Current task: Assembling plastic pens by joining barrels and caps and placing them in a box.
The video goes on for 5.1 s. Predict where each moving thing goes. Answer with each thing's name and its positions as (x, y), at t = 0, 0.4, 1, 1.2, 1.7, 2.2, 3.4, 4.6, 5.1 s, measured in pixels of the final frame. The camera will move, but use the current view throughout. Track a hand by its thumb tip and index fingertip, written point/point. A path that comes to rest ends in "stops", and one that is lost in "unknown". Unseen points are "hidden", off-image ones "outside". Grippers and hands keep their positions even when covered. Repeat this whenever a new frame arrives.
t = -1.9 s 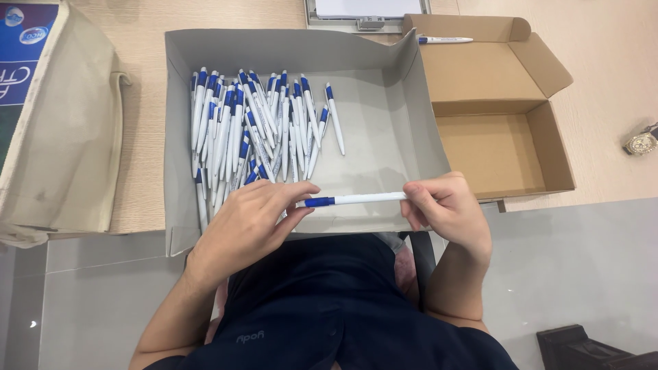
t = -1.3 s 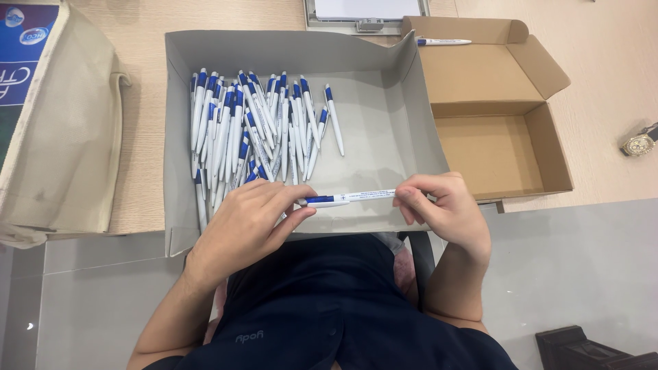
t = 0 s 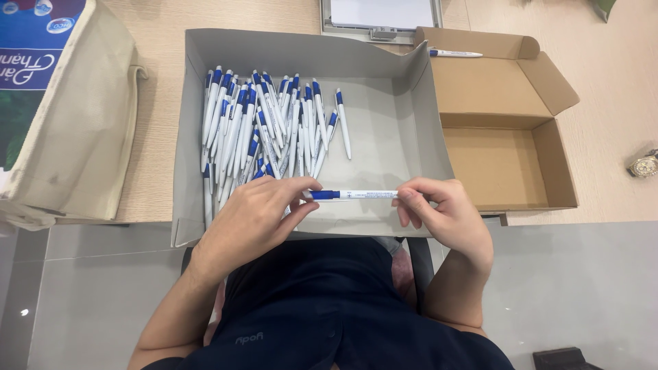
white pen barrel: (372, 194) (375, 197) (374, 195) (377, 195) (378, 194) (382, 196) (348, 203) stops
blue pen cap with white clip: (326, 194) (327, 197) (328, 199) (328, 201) (325, 199) (330, 199) (323, 205) (315, 205) (310, 198)
left hand: (309, 206)/(321, 182) (308, 204)/(319, 187) (314, 208)/(317, 203) (315, 208)/(314, 207) (316, 207)/(307, 214) (317, 211)/(324, 196) (334, 209)/(334, 203) (330, 212)/(312, 216) (327, 210)/(316, 201)
right hand: (403, 190)/(390, 206) (408, 188)/(404, 225) (404, 190)/(391, 206) (402, 190)/(388, 198) (396, 199)/(390, 194) (391, 204)/(379, 196) (352, 205)/(332, 181) (346, 214)/(332, 198) (344, 213)/(344, 196)

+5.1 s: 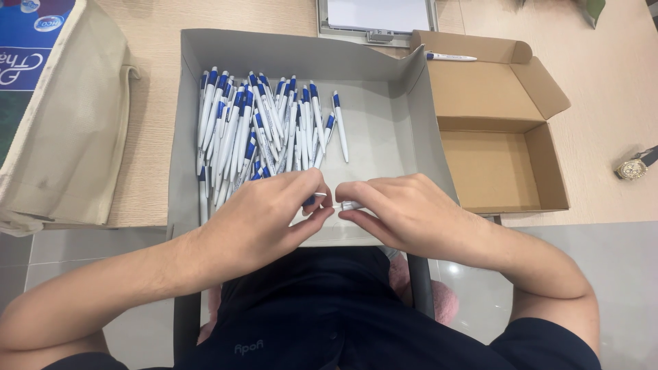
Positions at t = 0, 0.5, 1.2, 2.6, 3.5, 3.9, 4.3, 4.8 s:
white pen barrel: (352, 206) (362, 189) (387, 109) hidden hidden hidden hidden hidden
blue pen cap with white clip: (311, 199) (259, 182) (227, 180) (236, 185) (239, 190) (239, 189) (243, 190) (244, 193)
thin white ink refill: (335, 207) (322, 187) (304, 184) (292, 192) (290, 197) (288, 196) (288, 199) (286, 202)
left hand: (328, 212)/(317, 203) (284, 192)/(277, 188) (257, 190)/(247, 185) (263, 196)/(254, 189) (264, 199)/(253, 194) (263, 199)/(250, 195) (264, 200)/(254, 196) (265, 204)/(256, 197)
right hand: (345, 214)/(344, 198) (359, 192)/(357, 188) (391, 112)/(386, 116) (397, 94)/(386, 99) (401, 97)/(394, 102) (379, 101)/(386, 97) (391, 115)/(384, 115) (398, 110)/(390, 117)

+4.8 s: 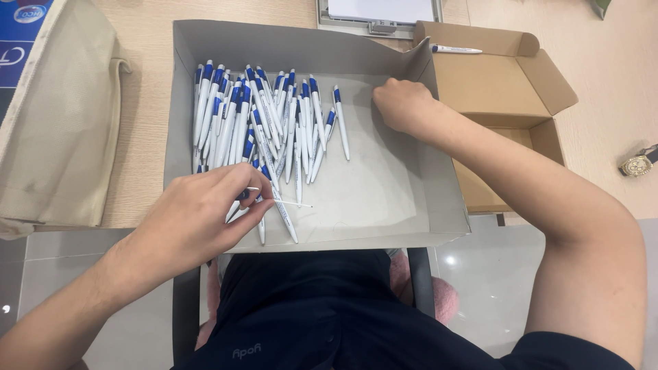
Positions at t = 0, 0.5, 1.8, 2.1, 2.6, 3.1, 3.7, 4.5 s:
blue pen cap with white clip: (245, 193) (244, 194) (248, 196) (246, 191) (239, 179) (253, 174) (269, 166) (270, 180)
thin white ink refill: (288, 202) (286, 204) (286, 206) (289, 199) (301, 188) (310, 193) hidden hidden
left hand: (267, 204)/(257, 197) (266, 205)/(255, 199) (269, 208)/(256, 200) (271, 203)/(257, 197) (279, 191)/(249, 191) (295, 191)/(258, 193) (287, 171)/(277, 178) (278, 185)/(274, 188)
right hand: (402, 104)/(393, 111) (395, 93)/(381, 94) (377, 220)/(375, 213) (381, 226)/(376, 228) (335, 196)/(328, 182) (331, 208)/(329, 205) (373, 147)/(386, 155) (421, 114)/(409, 120)

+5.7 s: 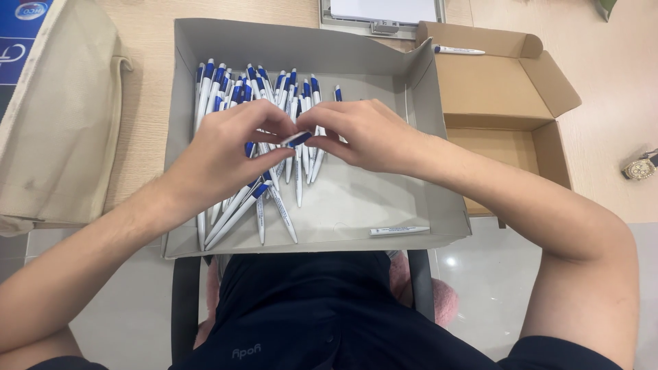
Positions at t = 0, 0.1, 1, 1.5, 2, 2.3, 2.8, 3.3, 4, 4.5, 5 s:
blue pen cap with white clip: (297, 139) (307, 137) (312, 147) (327, 145) (345, 128) (380, 90) (373, 81) (361, 82) stops
tiny white clicker piece: hidden hidden hidden hidden (321, 155) hidden hidden hidden hidden (319, 88) (319, 88)
bunch of white and blue pens: hidden hidden hidden hidden hidden hidden hidden hidden (319, 144) (313, 150) (321, 181)
left hand: (292, 154)/(289, 134) (296, 158)/(295, 131) (312, 159)/(321, 150) (329, 165)/(344, 154) (325, 161)/(326, 161) (316, 107)/(318, 107) (322, 72)/(329, 84) (325, 64)/(334, 73) (309, 118)/(288, 74) (287, 145)/(277, 110) (280, 157)/(269, 124)
right hand: (310, 142)/(300, 130) (314, 140)/(302, 129) (326, 151)/(309, 134) (327, 154)/(310, 129) (348, 128)/(332, 116) (385, 93)/(380, 89) (391, 80)/(391, 85) (380, 85)/(381, 90) (302, 120)/(324, 94) (288, 143)/(308, 98) (299, 164)/(297, 107)

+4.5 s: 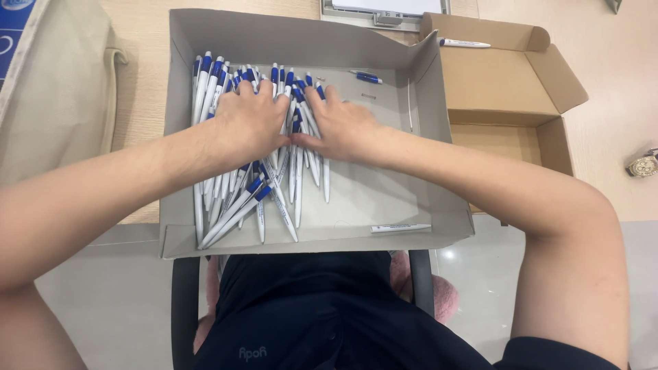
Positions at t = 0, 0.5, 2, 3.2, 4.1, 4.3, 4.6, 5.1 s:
bunch of white and blue pens: (314, 144) (322, 175) (572, 70) (480, 151) stops
small bunch of white and blue pens: hidden hidden hidden hidden (310, 118) (310, 118) (313, 119) (323, 112)
white and blue pen: hidden (345, 201) (349, 197) (349, 197) (347, 187) (346, 156) (320, 109) hidden
left hand: (288, 139)/(277, 102) (280, 151)/(269, 116) (284, 151)/(263, 115) (203, 137)/(293, 148) (219, 146)/(285, 159) (224, 144)/(284, 161) (231, 145)/(285, 165) (243, 146)/(282, 165)
right hand: (288, 137)/(308, 90) (299, 158)/(298, 99) (622, 34)/(627, 25) (496, 168)/(481, 119) (341, 184)/(350, 174) (334, 154)/(344, 153) (315, 116)/(328, 113) (320, 119)/(336, 118)

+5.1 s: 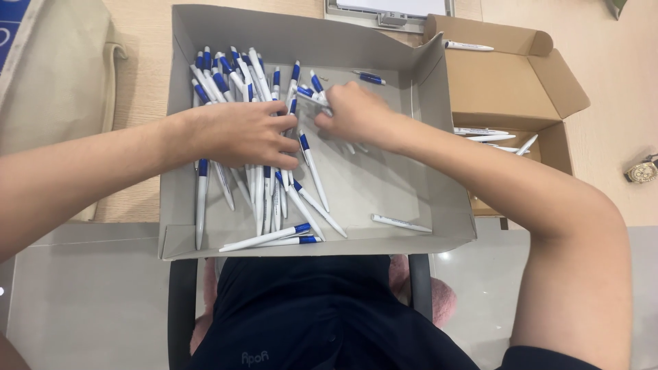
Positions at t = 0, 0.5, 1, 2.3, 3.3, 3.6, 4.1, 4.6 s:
white pen barrel: (401, 223) (401, 223) (401, 223) (401, 223) (401, 223) (401, 223) (401, 223) (388, 189)
small bunch of white and blue pens: (327, 111) (524, 89) (497, 156) (500, 151) hidden hidden hidden hidden
large bunch of white and blue pens: (260, 147) (259, 146) (271, 140) hidden (527, 133) (515, 159) stops
left hand: (246, 144)/(284, 163) (259, 153)/(289, 160) (273, 125)/(295, 139) unknown
right hand: (324, 118)/(339, 117) (523, 102)/(529, 116) (503, 175)/(500, 149) (565, 90)/(577, 67) (576, 153)/(579, 156) (582, 137)/(574, 140) (413, 181)/(419, 170) (399, 196)/(401, 183)

